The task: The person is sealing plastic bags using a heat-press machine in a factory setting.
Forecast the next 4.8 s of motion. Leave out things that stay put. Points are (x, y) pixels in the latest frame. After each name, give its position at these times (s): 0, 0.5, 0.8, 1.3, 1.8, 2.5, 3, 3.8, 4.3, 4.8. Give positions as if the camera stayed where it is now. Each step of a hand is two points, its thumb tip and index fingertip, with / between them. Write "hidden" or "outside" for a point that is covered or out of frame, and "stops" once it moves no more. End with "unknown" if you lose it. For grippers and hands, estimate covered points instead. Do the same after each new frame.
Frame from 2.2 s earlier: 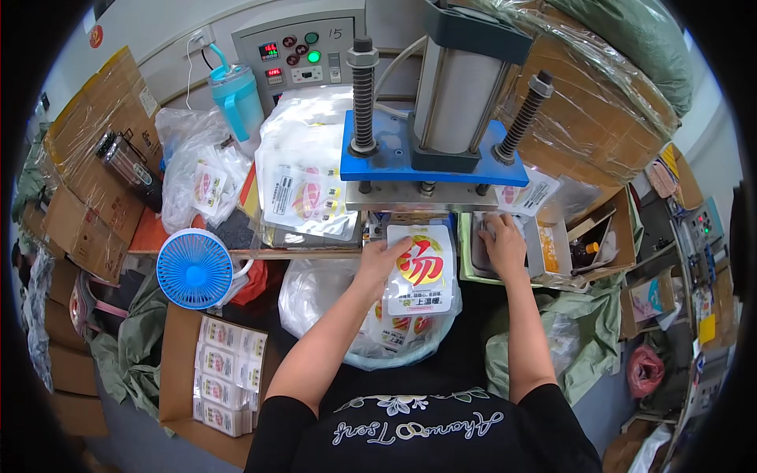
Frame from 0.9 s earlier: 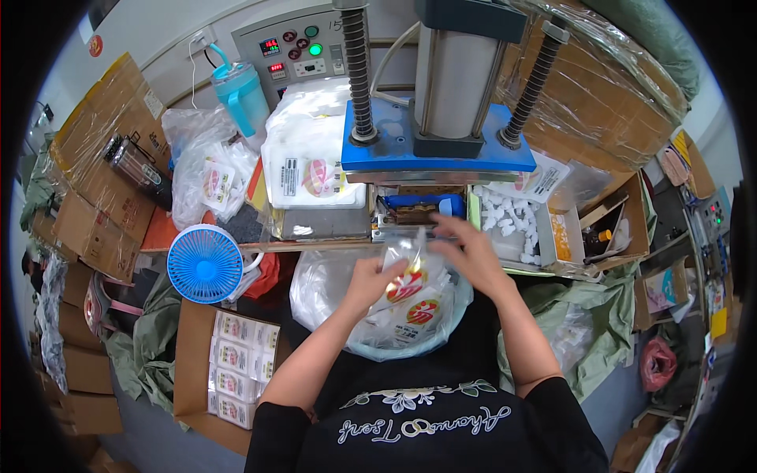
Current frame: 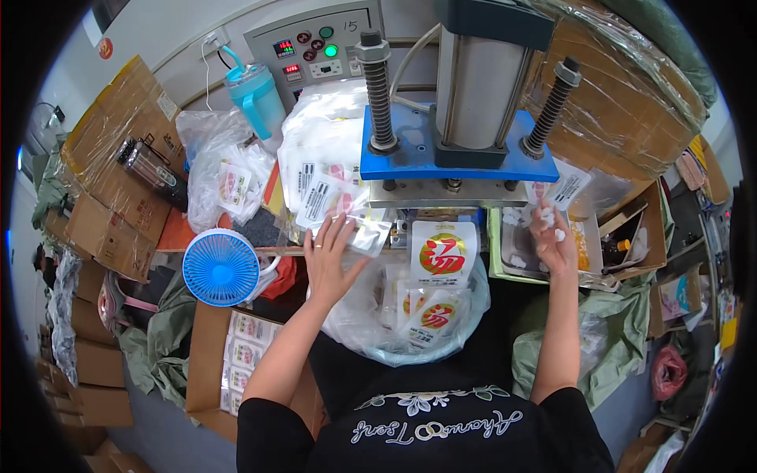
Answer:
printed spout pouch: (339, 213) (415, 282) (417, 297) (420, 287) (446, 267) (428, 321) (428, 321) (428, 321) hidden hidden
printed spout pouch: hidden hidden hidden hidden (329, 183) (381, 255) (417, 303) (423, 324) stops
printed spout pouch: hidden hidden hidden hidden hidden hidden (330, 184) (335, 195) (387, 265) (432, 280)
left hand: (366, 252)/(351, 219) (405, 285)/(404, 279) (409, 290)/(408, 288) (414, 280)/(411, 282) (434, 243)/(437, 246) (376, 264)/(374, 264) (413, 291)/(409, 293) (370, 236)/(351, 196) (400, 276)/(396, 278) (428, 262)/(428, 266)
right hand: (555, 210)/(543, 203) (478, 234)/(474, 235) (443, 248)/(443, 249) (443, 243)/(441, 239) (528, 219)/(518, 209) (470, 234)/(465, 233) (443, 265)/(442, 254) (521, 222)/(511, 218) (450, 248)/(450, 236) (477, 236)/(475, 219)

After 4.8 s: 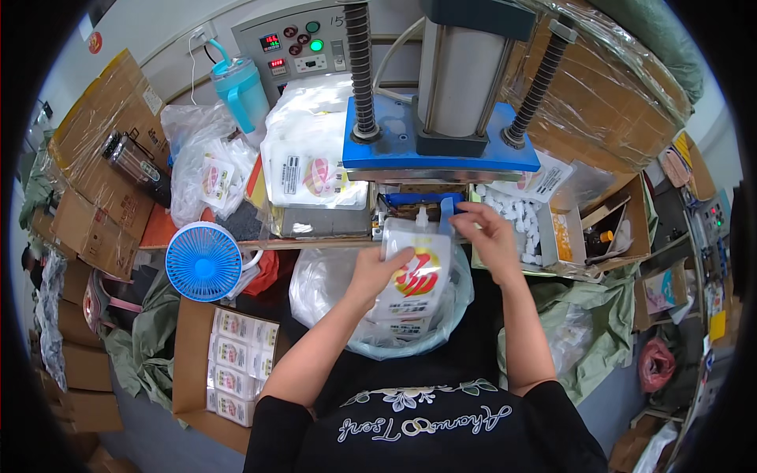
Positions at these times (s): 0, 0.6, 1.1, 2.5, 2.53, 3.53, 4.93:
printed spout pouch: (415, 270) (421, 252) (421, 252) (421, 252) (421, 252) hidden hidden
printed spout pouch: (316, 177) (313, 180) (366, 247) (428, 248) (428, 248) (428, 248) hidden
printed spout pouch: hidden hidden (310, 177) (310, 202) (316, 211) (427, 257) (382, 293)
left hand: (411, 254)/(411, 258) (358, 211)/(337, 185) (369, 262)/(366, 264) (335, 242)/(329, 228) (328, 241)/(326, 233) (420, 229)/(422, 234) (352, 215)/(333, 182)
right hand: (458, 227)/(456, 210) (503, 218)/(495, 204) (460, 229)/(457, 216) (498, 230)/(498, 222) (496, 229)/(496, 221) (451, 306)/(450, 306) (497, 222)/(504, 202)

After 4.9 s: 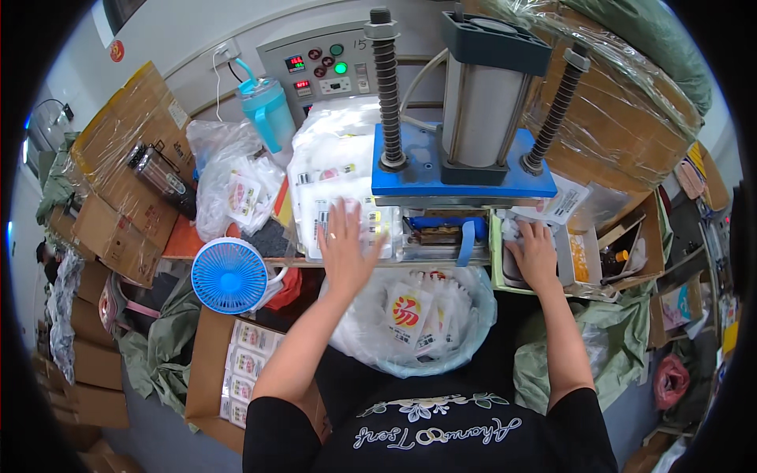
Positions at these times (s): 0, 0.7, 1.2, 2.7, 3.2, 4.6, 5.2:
printed spout pouch: (349, 222) (411, 270) (421, 321) (428, 337) (428, 337) hidden hidden
printed spout pouch: hidden hidden (349, 216) (402, 290) (442, 287) (427, 333) (427, 333)
printed spout pouch: hidden hidden hidden hidden (343, 214) (385, 280) (426, 304)
left hand: (377, 237)/(358, 205) (406, 284)/(404, 282) (420, 310)/(418, 311) (415, 299)/(414, 299) (434, 258)/(437, 271) (411, 297)/(409, 292) (423, 302)/(423, 301)
right hand: (516, 244)/(523, 224) (528, 245)/(526, 237) (447, 295)/(442, 284) (452, 266)/(448, 267) (518, 231)/(506, 221) (473, 263)/(464, 260) (460, 274)/(455, 275)

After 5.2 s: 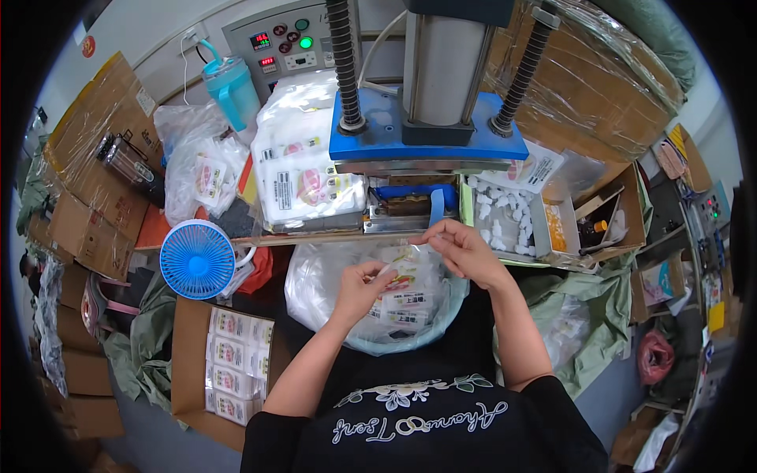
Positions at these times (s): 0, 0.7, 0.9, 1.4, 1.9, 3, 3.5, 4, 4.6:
printed spout pouch: (399, 276) (418, 258) (423, 249) (421, 240) (421, 240) hidden hidden hidden hidden
printed spout pouch: hidden hidden (307, 188) (320, 213) (383, 259) (420, 236) (420, 236) (420, 236) hidden
printed spout pouch: hidden hidden hidden hidden (307, 186) (312, 205) (368, 256) (416, 256) (421, 243)
left hand: (395, 274)/(395, 273) (407, 231)/(410, 240) (409, 218)/(410, 225) (329, 231)/(326, 217) (382, 273)/(380, 273) (340, 238)/(328, 213) (380, 271)/(377, 268) (409, 241)/(409, 249) (343, 228)/(330, 217)
right hand: (432, 243)/(427, 244) (464, 210)/(464, 191) (499, 201)/(494, 187) (498, 208)/(492, 196) (421, 238)/(417, 225) (520, 196)/(509, 190) (435, 239)/(431, 225) (474, 210)/(467, 192) (503, 208)/(493, 196)

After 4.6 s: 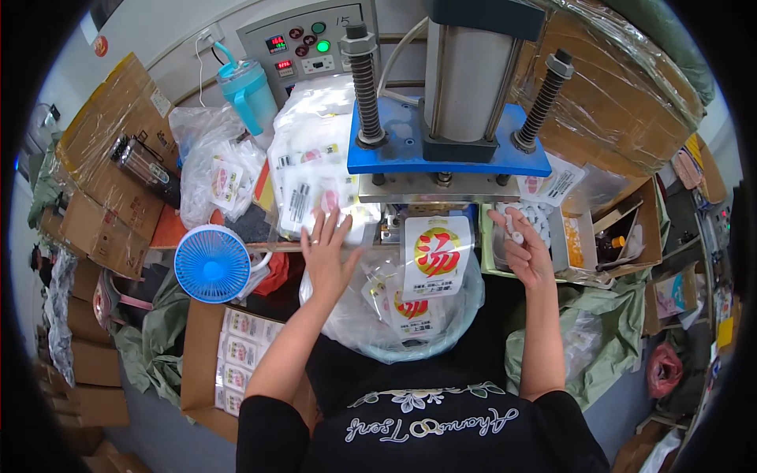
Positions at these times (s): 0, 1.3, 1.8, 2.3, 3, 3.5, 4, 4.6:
printed spout pouch: (324, 209) (434, 263) (411, 318) (411, 318) (411, 318) (411, 318) hidden hidden
printed spout pouch: hidden (320, 195) (322, 230) (407, 298) (430, 256) (434, 250) stops
printed spout pouch: hidden hidden hidden hidden (318, 193) (339, 233) (415, 302) (429, 259)
left hand: (357, 237)/(345, 226) (419, 228)/(422, 235) (347, 241)/(345, 243) (399, 290)/(399, 289) (411, 229)/(409, 230) (347, 246)/(345, 244) (404, 288)/(403, 290) (413, 231)/(410, 234)
right hand: (520, 221)/(511, 208) (520, 221)/(507, 206) (502, 228)/(500, 218) (436, 270)/(426, 261) (500, 226)/(500, 220) (505, 227)/(503, 215) (437, 265)/(433, 250) (503, 221)/(498, 211)

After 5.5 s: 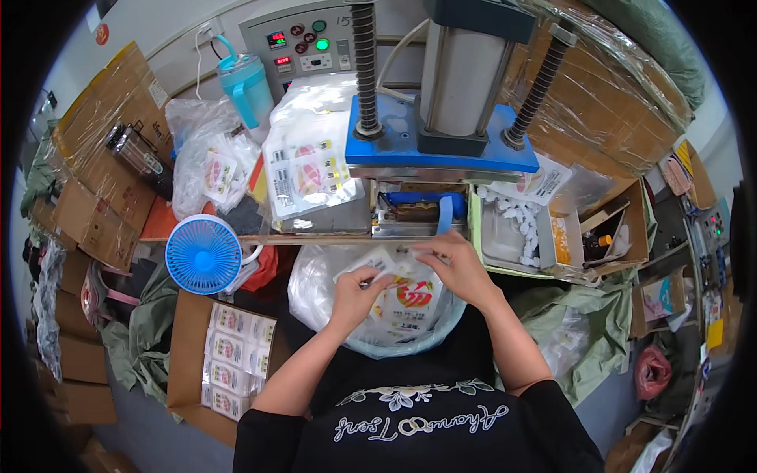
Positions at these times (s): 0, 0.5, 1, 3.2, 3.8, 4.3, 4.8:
printed spout pouch: (412, 303) (412, 303) (399, 313) hidden hidden hidden hidden
printed spout pouch: (375, 267) (426, 264) (423, 251) (423, 251) hidden hidden hidden
large clear plastic bag: (369, 298) (369, 298) (369, 298) (391, 311) (389, 294) (396, 288) (409, 292)
left hand: (390, 280)/(387, 282) (415, 238)/(417, 248) (371, 236)/(374, 236) (295, 291)/(323, 295) (394, 326)/(393, 319) (385, 298)/(389, 310) (383, 301)/(384, 316)
right hand: (426, 259)/(420, 248) (471, 252)/(467, 244) (402, 324)/(400, 310) (500, 310)/(494, 309) (396, 326)/(391, 321) (401, 315)/(402, 314) (380, 334)/(380, 334)

